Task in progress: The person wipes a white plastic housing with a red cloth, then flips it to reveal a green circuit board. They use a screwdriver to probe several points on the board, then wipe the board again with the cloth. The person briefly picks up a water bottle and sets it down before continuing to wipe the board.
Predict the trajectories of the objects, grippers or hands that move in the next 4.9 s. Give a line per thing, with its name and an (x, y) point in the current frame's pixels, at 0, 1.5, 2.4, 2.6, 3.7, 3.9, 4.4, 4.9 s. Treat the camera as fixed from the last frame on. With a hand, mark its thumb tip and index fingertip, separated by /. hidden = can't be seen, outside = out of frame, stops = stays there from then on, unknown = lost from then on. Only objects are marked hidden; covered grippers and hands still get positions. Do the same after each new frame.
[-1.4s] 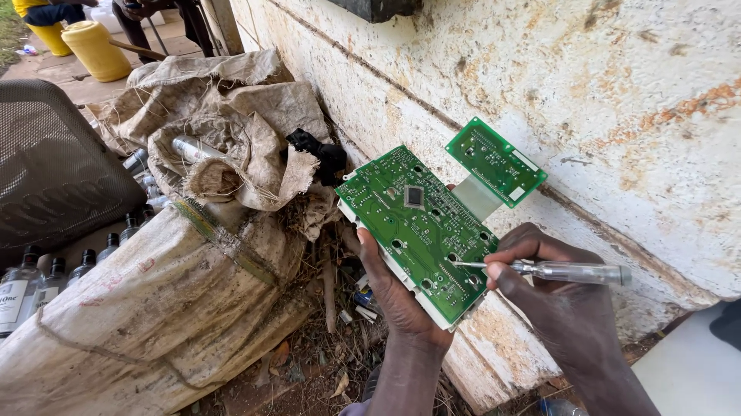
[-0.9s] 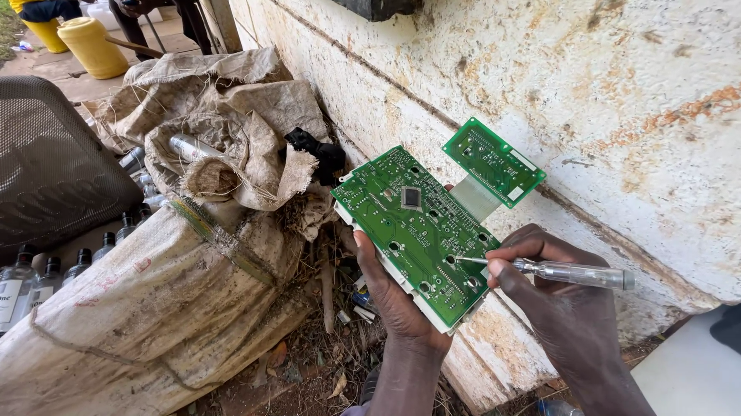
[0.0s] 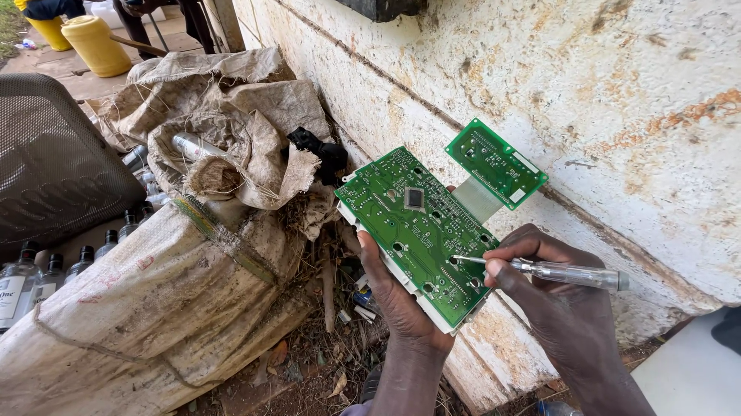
green circuit board in white housing: (417, 237) (418, 236) (441, 246) (432, 243) (451, 236) stops
clear-handled screwdriver: (549, 270) (564, 265) (571, 254) (610, 274) (540, 254) stops
left hand: (361, 238)/(411, 202) (359, 237)/(413, 200) (386, 227)/(402, 222) (370, 224)/(397, 211) (403, 236)/(426, 213) stops
right hand: (488, 263)/(488, 265) (505, 264)/(511, 264) (526, 233)/(537, 220) (567, 226)/(549, 206) (486, 259)/(484, 261) stops

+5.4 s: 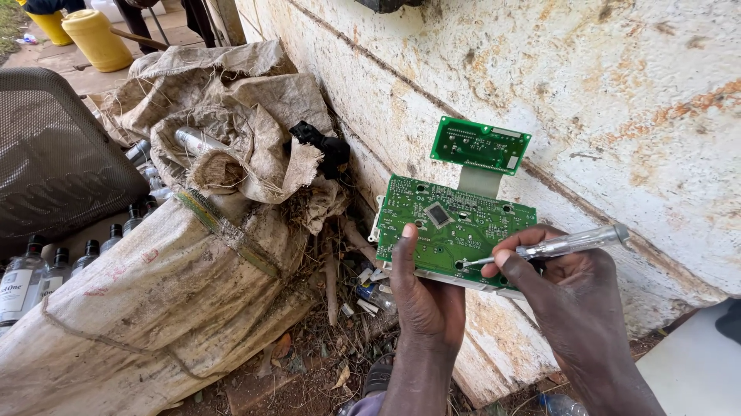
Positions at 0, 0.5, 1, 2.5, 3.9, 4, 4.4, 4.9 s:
green circuit board in white housing: (455, 231) (455, 232) (456, 233) (475, 238) (469, 262) (469, 264) (466, 262) (462, 262)
clear-handled screwdriver: (552, 247) (549, 250) (550, 249) (530, 223) (519, 231) (535, 226) (523, 228) (516, 230)
left hand: (408, 229)/(427, 207) (406, 230)/(422, 206) (407, 230)/(427, 211) (390, 245)/(440, 206) (427, 244)/(447, 227) (426, 249)/(447, 222) (414, 253)/(433, 216) (410, 255)/(430, 216)
right hand: (496, 253)/(495, 256) (494, 260)/(493, 260) (491, 261)/(492, 260) (479, 224)/(477, 223) (477, 240)/(476, 242) (486, 234)/(485, 242) (480, 240)/(478, 242) (474, 243)/(470, 242)

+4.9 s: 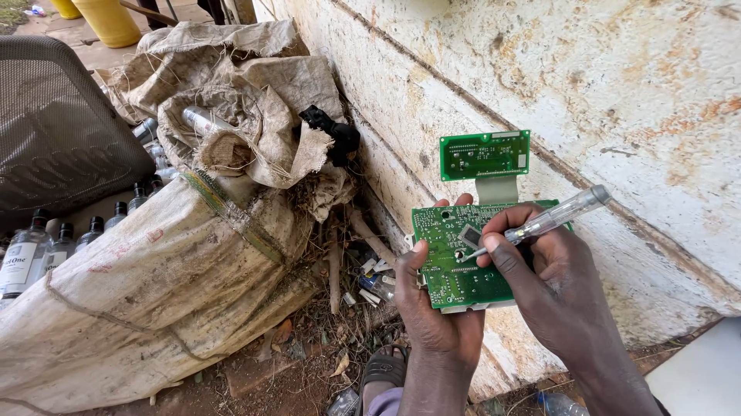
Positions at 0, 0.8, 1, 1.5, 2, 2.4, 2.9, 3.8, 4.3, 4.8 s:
green circuit board in white housing: (477, 254) (479, 255) (474, 252) (476, 255) (536, 356) (568, 397) (599, 372) (519, 302) (507, 299) (539, 333)
clear-handled screwdriver: (537, 224) (542, 223) (562, 234) outside hidden hidden outside outside outside outside
left hand: (424, 245)/(445, 205) (427, 243)/(445, 204) (427, 238)/(441, 204) (410, 252)/(435, 207) (459, 346)/(485, 286) (473, 379)/(506, 305) (452, 347)/(485, 288) (389, 339)/(406, 303) (364, 342)/(380, 302) (442, 354)/(455, 284)
right hand: (491, 236)/(487, 234) (493, 232)/(490, 233) (502, 235)/(502, 227) outside unknown

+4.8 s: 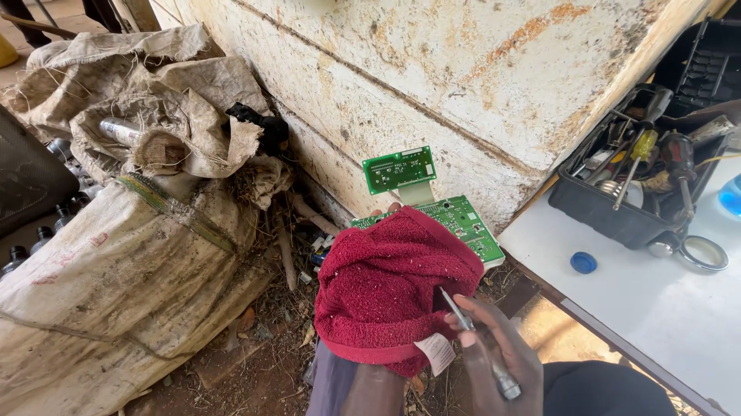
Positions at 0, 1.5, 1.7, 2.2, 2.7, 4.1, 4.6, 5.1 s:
clear-handled screwdriver: (482, 349) hidden hidden (501, 341) (472, 346) (461, 354) (455, 354) (470, 349)
red cloth: (394, 289) (463, 356) (462, 350) (455, 319) (443, 325) (438, 333) (421, 332) (432, 331)
left hand: (372, 257)/(376, 212) (373, 236)/(377, 201) (373, 237)/(389, 202) (380, 233)/(391, 203) (376, 235)/(383, 207) (379, 242)/(382, 230) (366, 242)/(372, 230) (356, 245)/(369, 234)
right hand: (462, 335)/(457, 301) outside/(495, 396) (488, 342)/(482, 315) (483, 330)/(494, 307) (458, 334)/(463, 314) (445, 334)/(449, 316) (436, 338)/(438, 321) (446, 330)/(444, 308)

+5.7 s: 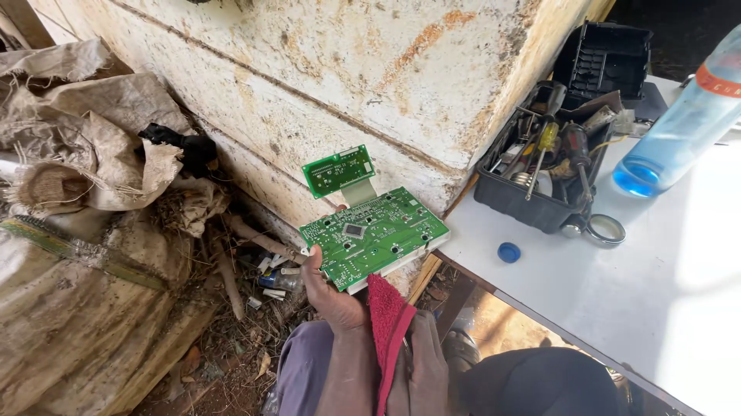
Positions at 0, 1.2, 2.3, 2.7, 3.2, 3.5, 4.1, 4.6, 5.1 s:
green circuit board in white housing: (374, 238) (338, 222) (317, 222) (339, 232) (381, 238) (376, 231) (405, 241) (397, 238) (373, 229)
clear-handled screwdriver: hidden (353, 326) (344, 310) (362, 329) (389, 349) (382, 337) (409, 349) (402, 348) (377, 331)
red cloth: (388, 329) (348, 298) (340, 301) (356, 318) (387, 330) (378, 321) (407, 333) (399, 331) (378, 314)
blue plastic water bottle with orange label: (689, 121) (689, 121) outside (665, 239) (694, 286) (677, 287) (670, 287) (677, 274) outside
left hand: (304, 268)/(297, 254) (336, 249)/(313, 254) (309, 243)/(307, 268) (333, 254)/(334, 274) (371, 268)/(341, 246) (349, 258)/(335, 236) (392, 268)/(385, 283) (384, 267)/(368, 272) (348, 259)/(354, 275)
right hand: (397, 333)/(382, 311) (340, 330)/(344, 290) outside (660, 286)/(681, 217) (646, 304)/(635, 237) (640, 307)/(625, 238) (628, 306)/(618, 238) (640, 294)/(643, 228) (732, 119)/outside

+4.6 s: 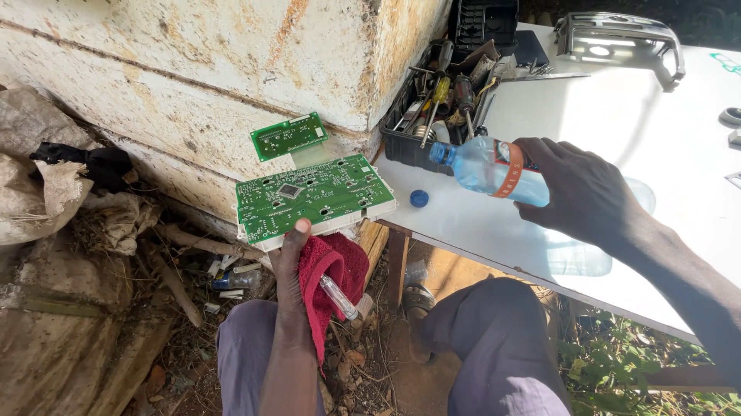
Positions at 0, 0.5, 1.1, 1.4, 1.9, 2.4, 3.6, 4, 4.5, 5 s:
green circuit board in white housing: (314, 199) (301, 200) (297, 196) (298, 195) (288, 200) (291, 202) (280, 200) (278, 201) (269, 204) (273, 205)
clear-handled screwdriver: (336, 295) (322, 292) (317, 291) (322, 293) hidden hidden hidden hidden hidden hidden
red cloth: (331, 281) (321, 277) (317, 267) (317, 272) (296, 277) (340, 298) (448, 261) (399, 276) (354, 282) (361, 261)
blue plastic water bottle with orange label: (538, 180) (606, 22) (560, 18) (537, 28) stops
left hand: (303, 226)/(295, 236) (282, 232)/(292, 247) (283, 225)/(288, 253) (293, 226)/(294, 257) (304, 250)/(295, 234) (265, 225)/(281, 217) (255, 216)/(262, 201) (252, 218)/(260, 207) (215, 230)/(228, 203) (212, 225)/(231, 207)
right hand: (522, 206)/(516, 150) (565, 46)/(610, 2) (528, 44)/(580, 3) (621, 73)/(631, 71) (262, 296)/(290, 239) (347, 279)/(343, 256) (439, 215)/(429, 201) (395, 237)/(391, 224) (361, 248)/(353, 236) (372, 242)/(343, 224)

